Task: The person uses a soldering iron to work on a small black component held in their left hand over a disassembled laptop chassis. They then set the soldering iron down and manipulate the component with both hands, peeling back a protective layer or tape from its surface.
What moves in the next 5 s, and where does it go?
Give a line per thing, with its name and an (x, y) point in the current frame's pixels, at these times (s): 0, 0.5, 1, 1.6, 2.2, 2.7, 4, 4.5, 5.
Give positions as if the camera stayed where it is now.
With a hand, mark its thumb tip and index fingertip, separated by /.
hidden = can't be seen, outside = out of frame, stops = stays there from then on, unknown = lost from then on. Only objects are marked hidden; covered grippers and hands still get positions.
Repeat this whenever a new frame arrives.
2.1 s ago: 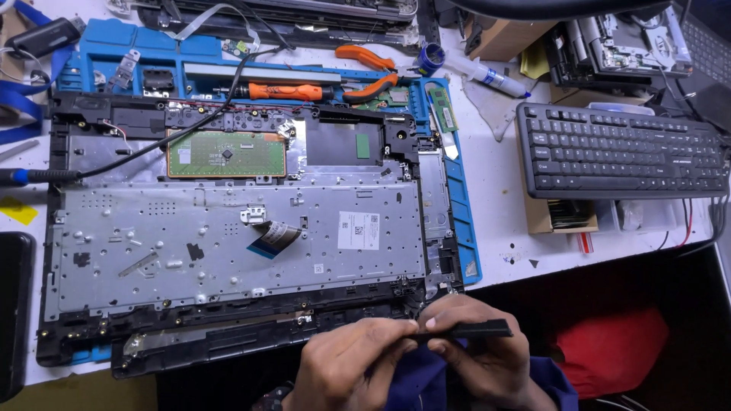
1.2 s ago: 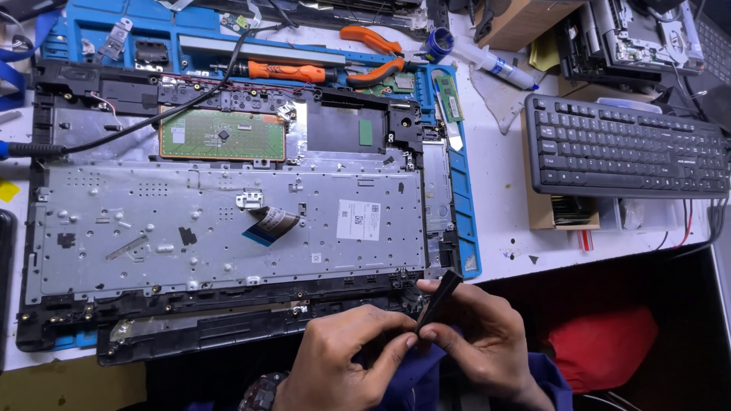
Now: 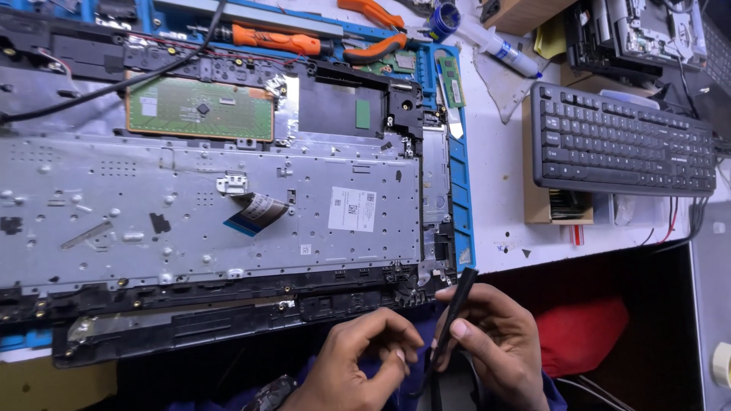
black plastic strip: (449, 323) (439, 338) (434, 342) (441, 340) (433, 343) (437, 345) (445, 356) (439, 344) (434, 347)
left hand: (401, 350)/(417, 349) (430, 350)/(427, 350) (425, 363)/(423, 358) (423, 352)/(432, 354) (432, 346)/(433, 347) (431, 354)/(430, 358) (425, 347)/(439, 349) (436, 351)/(438, 351) (428, 360)/(428, 358)
right hand: (451, 322)/(436, 295) (438, 338)/(439, 321) (433, 338)/(431, 322) (444, 335)/(439, 315) (444, 334)/(438, 313) (441, 329)/(448, 340) (456, 323)/(462, 337) (445, 325)/(453, 338) (438, 331)/(450, 345)

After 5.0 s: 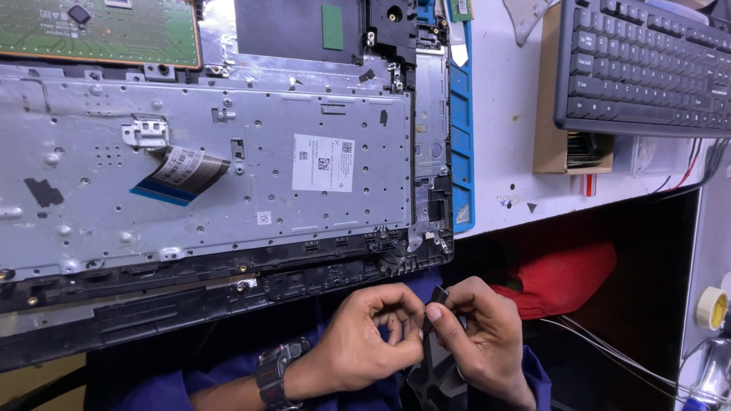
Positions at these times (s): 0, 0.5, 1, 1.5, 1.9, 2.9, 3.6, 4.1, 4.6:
black plastic strip: (427, 322) (429, 324) (462, 326) (443, 315) (439, 321) (439, 322) (456, 325) (456, 320) (464, 325)
left hand: (420, 335)/(420, 334) (419, 343)/(427, 338) (439, 325)/(451, 326) (434, 331)/(432, 335) (424, 333)/(426, 338) (436, 329)/(429, 330) (435, 324)/(446, 331) (446, 328)/(451, 326) (441, 336)/(442, 331)
right hand: (432, 305)/(445, 319) (437, 310)/(449, 326) (477, 284)/(479, 298) (448, 297)/(458, 306) (450, 306)/(457, 313) (447, 301)/(461, 312) (471, 288)/(475, 299) (469, 288)/(474, 297) (472, 294)/(475, 303)

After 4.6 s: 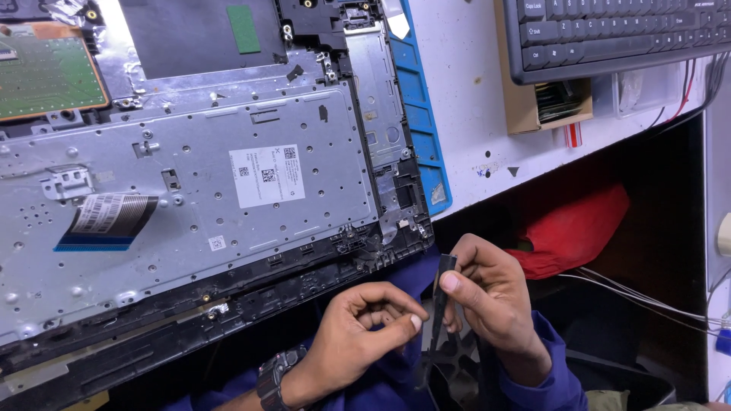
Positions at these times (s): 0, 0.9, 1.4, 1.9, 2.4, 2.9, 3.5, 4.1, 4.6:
black plastic strip: (437, 311) (420, 323) (413, 323) (407, 324) (421, 332) (412, 321) (409, 319) (418, 327) (411, 311)
left hand: (422, 323)/(424, 317) (419, 309)/(422, 304) (410, 311)/(415, 309) (403, 315)/(405, 310) (409, 298)/(422, 284) (409, 311)/(412, 305) (408, 312)/(409, 306) (410, 296)/(421, 284) (408, 309)/(409, 303)
right hand: (441, 278)/(448, 285) (420, 323)/(424, 330) (412, 326)/(418, 331) (405, 326)/(411, 332) (427, 308)/(431, 316) (410, 318)/(417, 326) (408, 316)/(414, 323) (431, 301)/(433, 307) (413, 310)/(415, 317)

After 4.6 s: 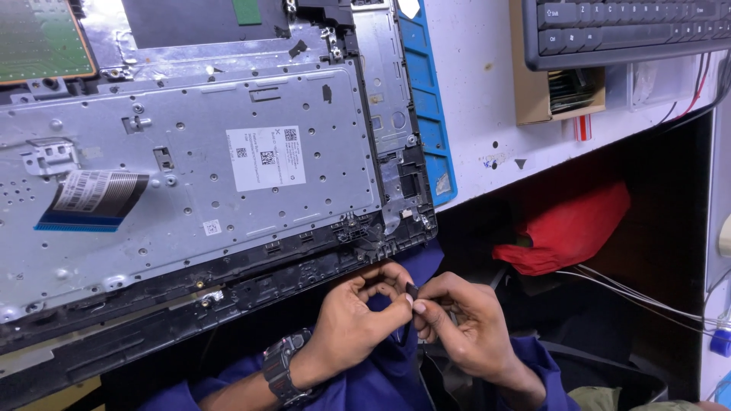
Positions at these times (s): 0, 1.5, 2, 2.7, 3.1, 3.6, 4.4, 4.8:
black plastic strip: (412, 303) (426, 291) (419, 297) (417, 317) (417, 314) (413, 298) (420, 309) (422, 298)
left hand: (409, 301)/(410, 294) (425, 300)/(423, 284) (417, 302)/(415, 307) (407, 290)/(423, 291) (412, 293)/(426, 289) (414, 309)/(412, 309) (413, 288)/(427, 289) (422, 304)/(423, 306)
right hand: (415, 302)/(416, 308) (433, 281)/(434, 289) (422, 284)/(423, 298) (439, 274)/(437, 288) (436, 275)/(434, 288) (416, 289)/(420, 296) (443, 272)/(440, 283) (426, 282)/(430, 294)

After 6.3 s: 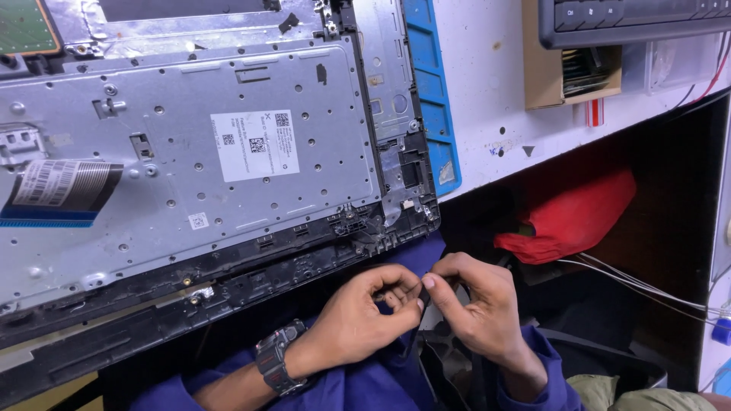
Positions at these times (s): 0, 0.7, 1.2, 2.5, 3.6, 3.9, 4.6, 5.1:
black plastic strip: (424, 296) (424, 311) (425, 297) (425, 299) (456, 299) (459, 298) (446, 301) (465, 291)
left hand: (420, 304)/(420, 305) (416, 303)/(431, 295) (411, 310)/(427, 297) (408, 313)/(427, 301) (429, 322)/(426, 310) (418, 321)/(434, 317) (402, 323)/(428, 321) (407, 301)/(416, 301)
right hand: (427, 276)/(431, 285) (445, 268)/(444, 280) (436, 274)/(436, 285) (436, 270)/(438, 282) (493, 290)/(464, 283) (480, 271)/(459, 288) (467, 275)/(450, 290) (490, 258)/(472, 279)

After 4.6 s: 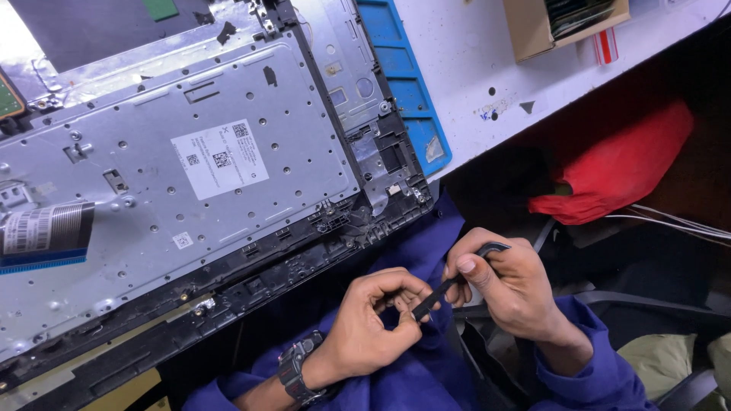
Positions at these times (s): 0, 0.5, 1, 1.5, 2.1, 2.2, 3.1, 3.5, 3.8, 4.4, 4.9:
black plastic strip: (448, 285) (465, 274) (459, 273) (467, 281) (502, 271) (497, 268) (453, 259) (441, 261) (439, 268) (453, 270) (447, 276)
left hand: (408, 311)/(433, 307) (410, 289)/(420, 288) (417, 303)/(429, 296) (406, 297)/(423, 290) (399, 280)/(414, 275) (406, 285)/(419, 275) (421, 298)/(426, 296) (416, 301)/(418, 303) (410, 310)/(419, 305) (408, 314)/(438, 289) (413, 321)/(428, 312)
right hand: (462, 257)/(451, 274) (485, 235)/(473, 260) (455, 267)/(445, 265) (432, 287)/(428, 296) (469, 272)/(457, 283) (468, 268)/(455, 278) (447, 252)/(443, 268) (428, 265)/(430, 282) (430, 264)/(430, 280) (458, 251)/(449, 268) (441, 267)/(438, 284)

